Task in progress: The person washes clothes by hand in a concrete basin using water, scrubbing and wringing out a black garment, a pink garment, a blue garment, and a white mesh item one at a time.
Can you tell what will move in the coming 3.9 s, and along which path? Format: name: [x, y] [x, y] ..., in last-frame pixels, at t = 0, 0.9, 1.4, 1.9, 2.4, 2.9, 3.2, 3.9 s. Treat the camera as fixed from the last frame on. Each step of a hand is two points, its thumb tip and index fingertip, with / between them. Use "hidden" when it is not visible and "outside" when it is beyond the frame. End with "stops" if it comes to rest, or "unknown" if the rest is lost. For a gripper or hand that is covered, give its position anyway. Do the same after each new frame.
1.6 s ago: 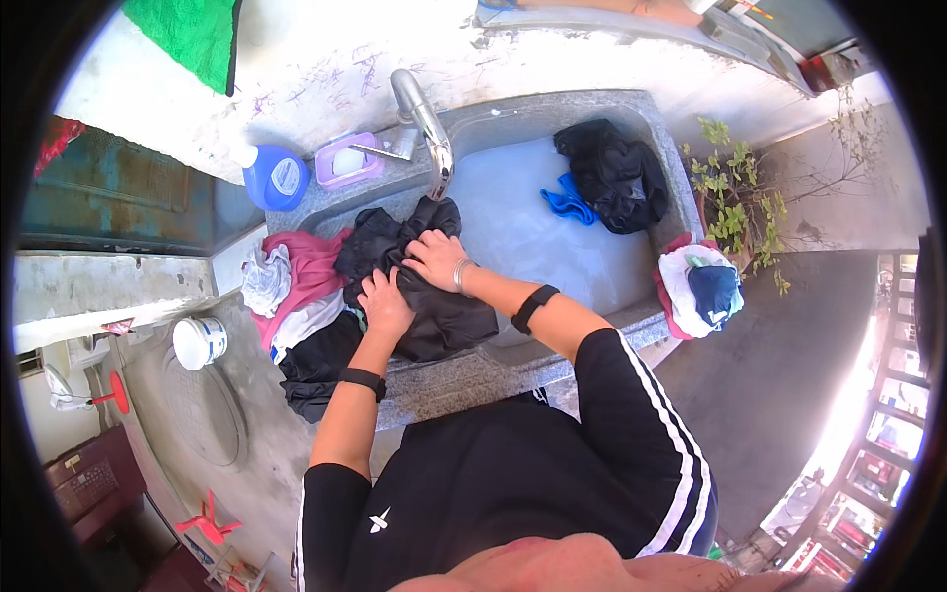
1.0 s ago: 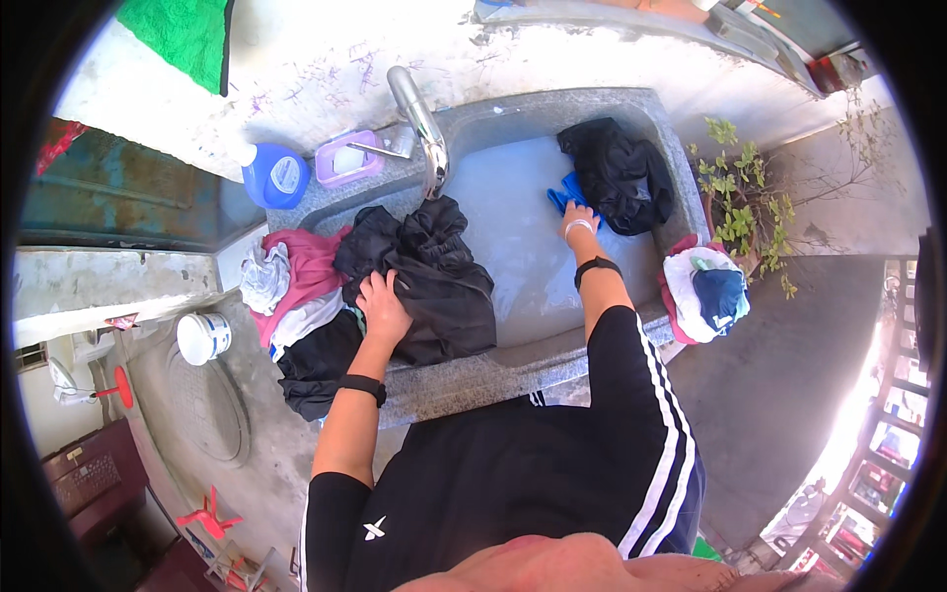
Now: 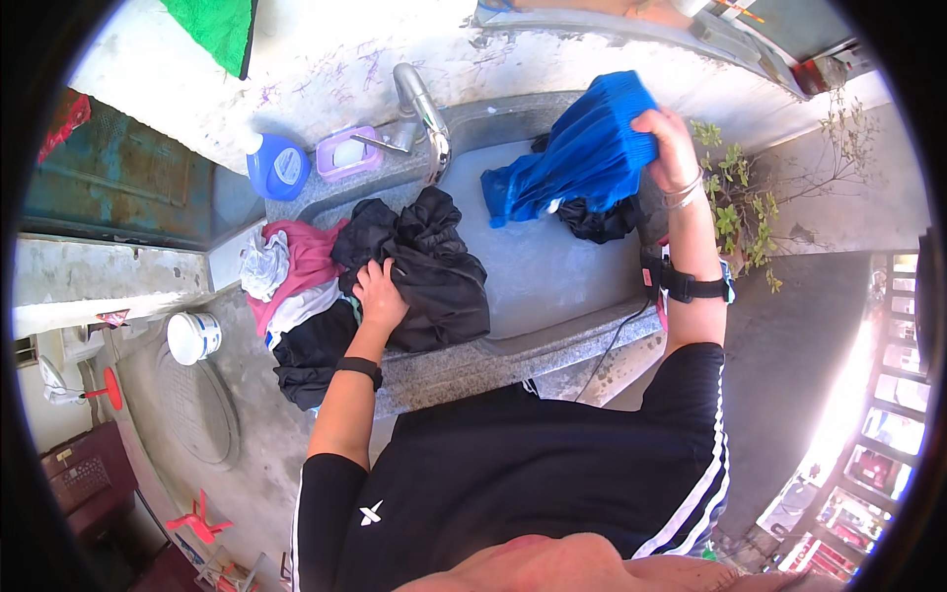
blue garment: [584, 148] [524, 220] [574, 193] [535, 246] [494, 275] [481, 277] [506, 262] [470, 274]
left hand: [405, 297]/[387, 259] [407, 300]/[390, 259] [404, 295]/[389, 257] [452, 257]/[445, 236] [445, 233]/[473, 229] [431, 233]/[463, 232] [439, 227]/[467, 232] [426, 233]/[441, 234]
right hand: [632, 122]/[620, 116] [543, 202]/[543, 208] [625, 157]/[617, 150] [555, 216]/[555, 215] [482, 243]/[503, 217] [468, 239]/[467, 245] [491, 225]/[496, 235] [465, 239]/[457, 246]

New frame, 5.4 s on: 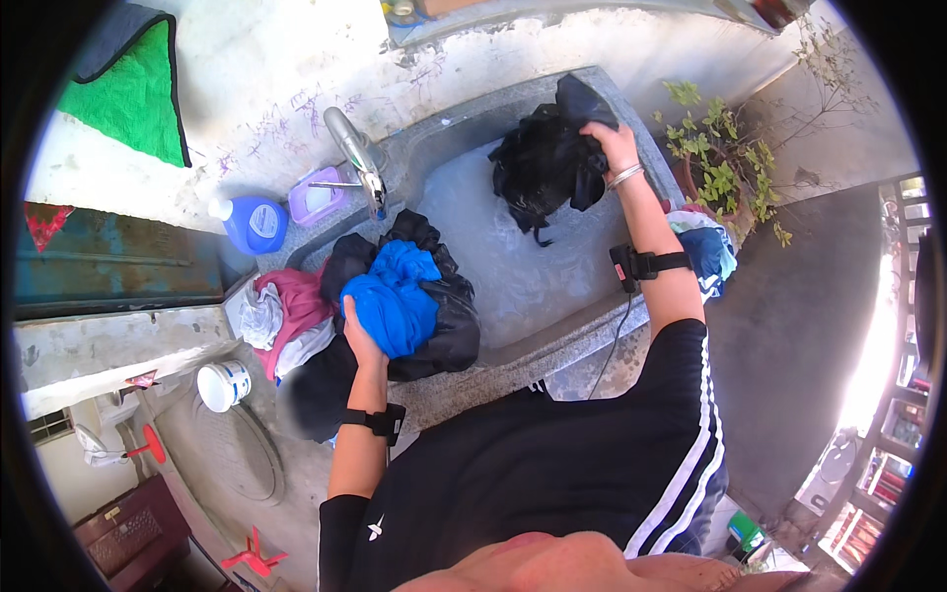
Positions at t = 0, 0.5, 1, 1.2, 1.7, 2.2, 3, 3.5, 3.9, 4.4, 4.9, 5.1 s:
black garment: [550, 158] [539, 195] [549, 197] [551, 197] [577, 140] [572, 157] stops
right hand: [585, 130]/[584, 124] [576, 157]/[592, 131] [531, 247]/[515, 199] [529, 225]/[530, 215] [616, 86]/[631, 81] [531, 203]/[527, 202] [518, 216]/[516, 215] [543, 182]/[540, 184] [624, 156]/[620, 138] [563, 201]/[557, 197] [531, 237]/[530, 235] [530, 233]/[529, 232]

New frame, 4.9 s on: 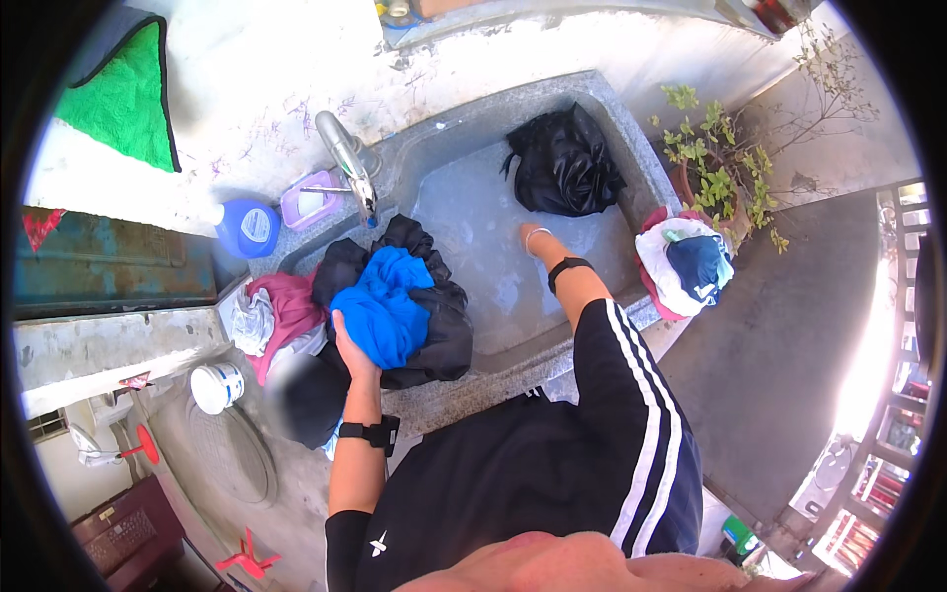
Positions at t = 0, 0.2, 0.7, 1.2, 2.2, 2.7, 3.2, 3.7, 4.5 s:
blue garment: [383, 306] [386, 306] [382, 307] [383, 306] [379, 307] [378, 281] hidden hidden [381, 276]
left hand: [332, 313]/[355, 301] [334, 312]/[357, 302] [331, 313]/[354, 302] [331, 314]/[356, 304] [328, 312]/[351, 300] [335, 283]/[361, 273] unknown
right hand: [527, 242]/[526, 240] [526, 238]/[525, 237] [519, 225]/[518, 221] [514, 227]/[514, 226] [508, 220]/[509, 221] [638, 387]/[634, 386] [533, 514]/[533, 513] outside [649, 473]/[648, 470]

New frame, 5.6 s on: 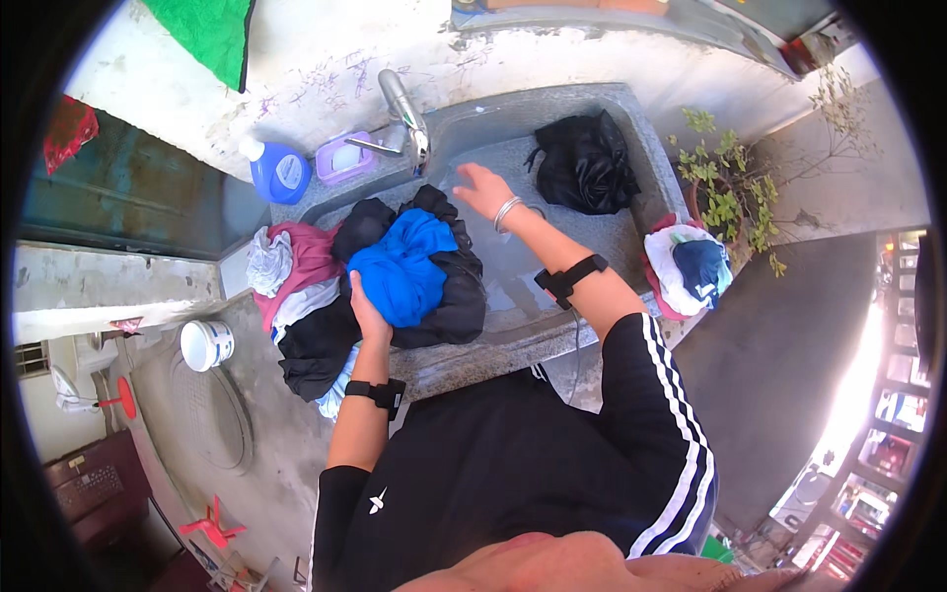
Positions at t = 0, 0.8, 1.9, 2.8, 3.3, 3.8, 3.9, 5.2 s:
blue garment: [401, 268] [397, 260] [404, 261] [403, 262] [465, 211] [478, 214] stops
large charcoal-black garment: [457, 286] [459, 294] [458, 285] [457, 286] [449, 187] [510, 184] [505, 175] [505, 175]
left hand: [351, 273]/[370, 265] [349, 279]/[369, 269] [343, 288]/[361, 275] [351, 292]/[351, 288] [461, 236]/[475, 232] [424, 260]/[417, 249] [393, 261]/[388, 252] [410, 246]/[405, 237]
right hand: [452, 195]/[458, 173] [481, 228]/[479, 232] [530, 216]/[530, 218] [435, 261]/[436, 247] [550, 202]/[551, 190] [498, 239]/[484, 222] [468, 242]/[457, 227] [388, 174]/[378, 146]

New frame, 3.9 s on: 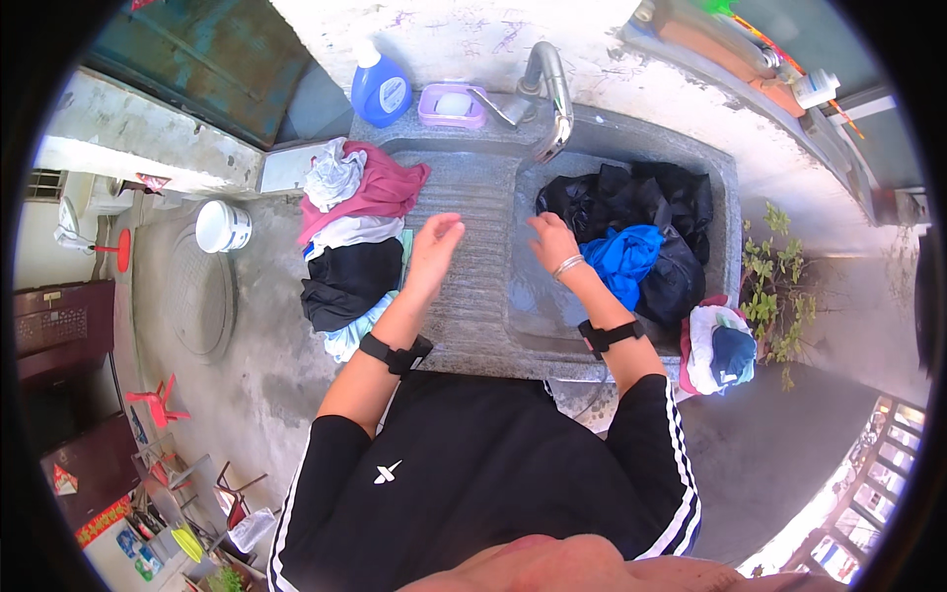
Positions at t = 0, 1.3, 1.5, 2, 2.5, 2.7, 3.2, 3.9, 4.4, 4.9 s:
white mesh item: [333, 175] [333, 175] [333, 175] [333, 175] [333, 175] [333, 175] [333, 175] [333, 175] [486, 217] [480, 186]
chrome faucet with lever: [545, 95] [539, 100] [534, 111] [535, 110] [532, 111] [531, 113] [541, 111] [546, 99] stops
left hand: [461, 228]/[458, 217] [480, 219]/[476, 207] [474, 192]/[485, 196] [497, 174]/[514, 181] [511, 188]/[520, 189] [516, 190]/[523, 190] [522, 184]/[529, 185] [519, 146]/[524, 145] [484, 217]/[470, 196] [471, 215]/[460, 209]
right hand: [534, 238]/[529, 219] [486, 140]/[487, 109] [487, 154]/[486, 118] [499, 152]/[491, 120] [488, 137]/[479, 116] [486, 131]/[477, 121] [497, 144]/[483, 118] [521, 145]/[511, 140] [499, 190]/[504, 192] [514, 183]/[522, 179]

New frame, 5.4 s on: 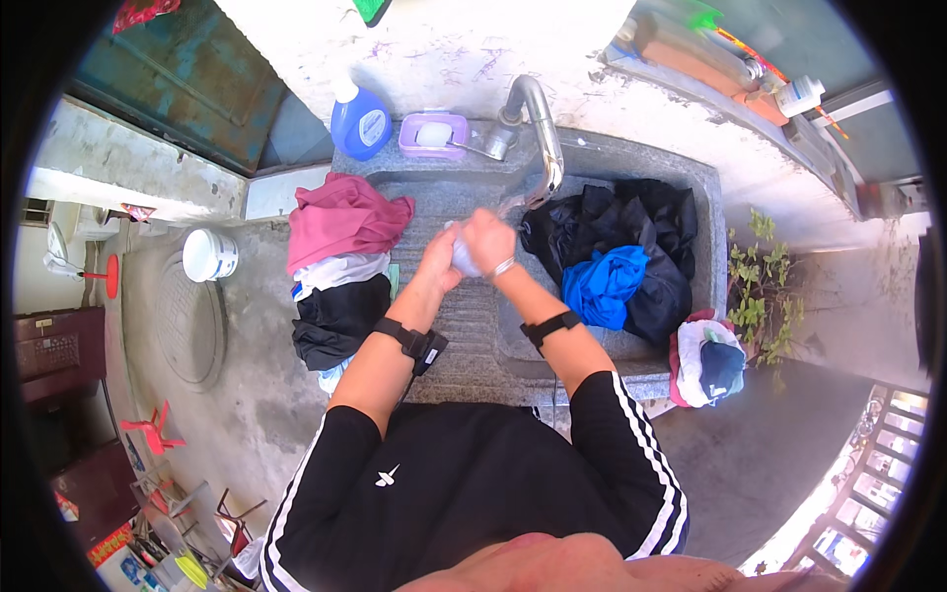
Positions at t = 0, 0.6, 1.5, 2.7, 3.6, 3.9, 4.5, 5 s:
white mesh item: [465, 252] [466, 223] [472, 217] [470, 230] [470, 252] [456, 224] [475, 245] [470, 219]
left hand: [454, 219]/[470, 224] [432, 258]/[426, 248] [437, 224]/[438, 226] [441, 251]/[427, 232] [435, 268]/[431, 260] [442, 259]/[433, 248] [460, 224]/[474, 232] [455, 231]/[440, 226]
right hand: [468, 228]/[478, 228] [513, 225]/[518, 224] [513, 203]/[524, 199] [512, 218]/[524, 214] [443, 276]/[442, 259] [452, 253]/[448, 235] [457, 251]/[470, 251] [492, 210]/[505, 205]

